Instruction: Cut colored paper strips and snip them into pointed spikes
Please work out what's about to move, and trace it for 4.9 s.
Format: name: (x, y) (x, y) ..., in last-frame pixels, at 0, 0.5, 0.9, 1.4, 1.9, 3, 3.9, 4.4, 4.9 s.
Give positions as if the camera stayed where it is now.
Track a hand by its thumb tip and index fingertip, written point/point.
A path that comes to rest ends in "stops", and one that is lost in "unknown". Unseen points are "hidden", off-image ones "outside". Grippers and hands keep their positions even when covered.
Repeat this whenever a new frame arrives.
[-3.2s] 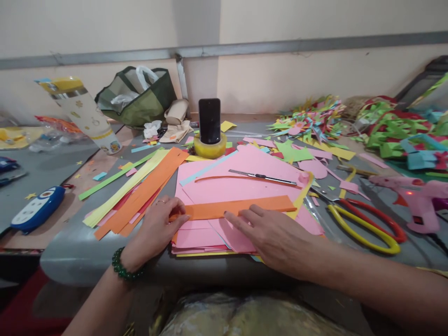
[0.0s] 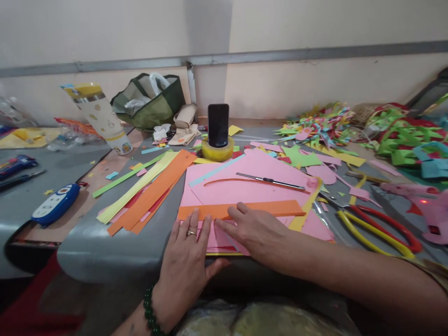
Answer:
wide orange paper strip: (239, 210) (240, 211) (242, 212) (239, 209) (238, 209) (227, 210) stops
craft knife: (270, 181) (270, 181) (270, 181) (270, 181) (270, 181) (281, 173) (330, 213) (330, 241) (333, 245)
left hand: (223, 255)/(210, 219) (231, 259)/(218, 216) (236, 260)/(219, 217) (285, 277)/(254, 213) (282, 273)/(252, 214) (284, 274)/(264, 219) (295, 283)/(270, 224) unknown
right hand: (237, 234)/(222, 227) (247, 235)/(235, 230) (307, 225)/(281, 219) (276, 232)/(264, 224) (312, 221)/(291, 212) (302, 182)/(296, 183) (355, 224)/(343, 221) (352, 253)/(341, 248) (352, 256)/(341, 252)

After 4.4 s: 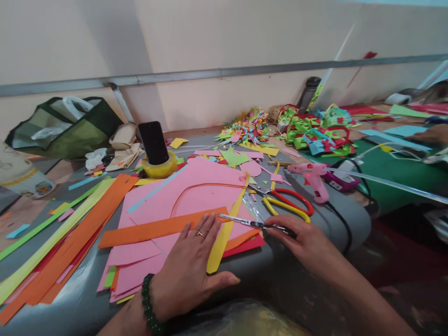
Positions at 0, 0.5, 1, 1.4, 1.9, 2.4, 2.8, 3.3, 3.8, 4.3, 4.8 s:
wide orange paper strip: (167, 228) (167, 227) (168, 226) (168, 226) (167, 227) (169, 227) (169, 226) (177, 229) stops
craft knife: (256, 224) (257, 228) (252, 231) (244, 230) (237, 237) (234, 237) (226, 239) (235, 238) (230, 240) (225, 243) (225, 240)
right hand: (270, 229)/(265, 226) (269, 231)/(265, 230) (261, 233)/(256, 232) (257, 234)/(253, 232) (249, 240)/(244, 240) (246, 239)/(241, 240) (240, 243)/(234, 244) (247, 242)/(241, 241) (243, 244)/(237, 244) (238, 247)/(232, 246) (239, 242)/(233, 240)

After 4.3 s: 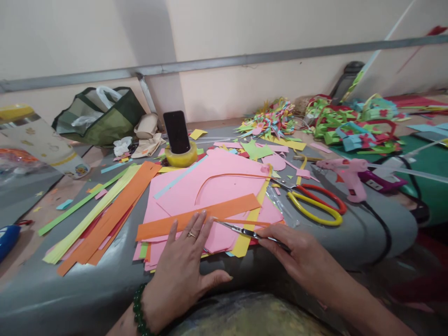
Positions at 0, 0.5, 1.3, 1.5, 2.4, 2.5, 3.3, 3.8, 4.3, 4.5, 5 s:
wide orange paper strip: (200, 217) (200, 218) (200, 219) (200, 219) (210, 215) (211, 214) (219, 211) stops

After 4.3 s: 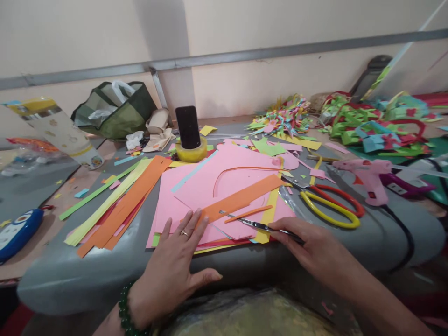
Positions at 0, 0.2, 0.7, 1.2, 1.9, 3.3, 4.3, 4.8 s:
craft knife: (261, 226) (260, 228) (256, 231) (248, 232) (238, 239) (220, 246) (229, 247) (229, 246)
thin orange paper offcut: (249, 214) (249, 214) (249, 214) (249, 214) (249, 214) (249, 214) (249, 214) (236, 224)
right hand: (276, 233)/(270, 230) (274, 232)/(268, 231) (268, 236)/(263, 238) (260, 235)/(255, 237) (251, 241)/(245, 245) (232, 251)/(228, 256) (243, 252)/(237, 250) (243, 251)/(237, 250)

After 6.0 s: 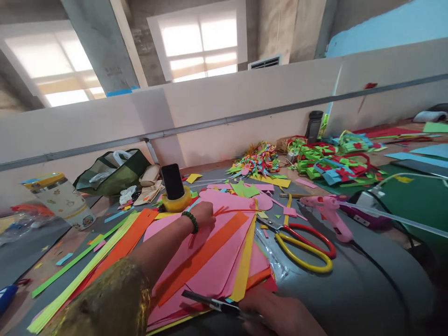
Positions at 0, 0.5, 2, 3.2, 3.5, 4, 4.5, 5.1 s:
wide orange paper strip: (206, 252) (206, 252) (193, 257) (195, 256) (198, 255) (198, 256) (190, 259) (187, 259)
craft knife: (225, 307) (274, 261) (284, 262) stops
thin orange paper offcut: (212, 217) (221, 197) (206, 197) stops
long curved orange paper sliver: (234, 211) (234, 201) (215, 201) stops
left hand: (216, 218)/(214, 211) (217, 204)/(213, 197) (188, 263)/(190, 272) (200, 255)/(192, 265) (199, 255)/(189, 265) (195, 259)/(184, 269) (164, 269)/(153, 279) (145, 266)/(135, 282)
right hand: (250, 317)/(241, 315) (297, 273)/(290, 267) (207, 257)/(205, 261) (213, 252)/(216, 255) (222, 248)/(227, 250) (228, 248)/(232, 250) (228, 247)/(233, 247) (225, 246)/(234, 245)

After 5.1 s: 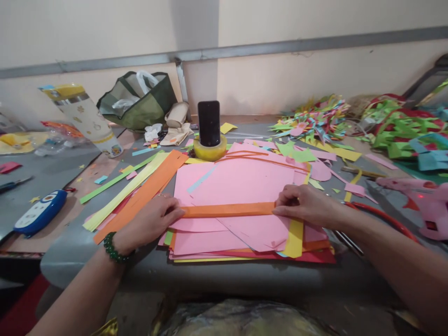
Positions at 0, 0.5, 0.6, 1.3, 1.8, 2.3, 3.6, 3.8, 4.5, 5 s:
left hand: (185, 209)/(175, 219) (185, 209)/(171, 219) (185, 209)/(171, 219) (185, 213)/(206, 206) (211, 231)/(215, 226) (241, 275)/(235, 217) (278, 274)/(272, 218) (281, 273)/(276, 217) (284, 279)/(279, 215) (285, 282)/(280, 216)
right hand: (273, 210)/(280, 211) (273, 210)/(279, 210) (273, 210)/(280, 210) (276, 215)/(282, 215) (276, 216)/(281, 216) (276, 216)/(281, 215) (286, 214)/(290, 218) (287, 215)/(291, 219) (289, 217)/(294, 220) (298, 214)/(291, 212)

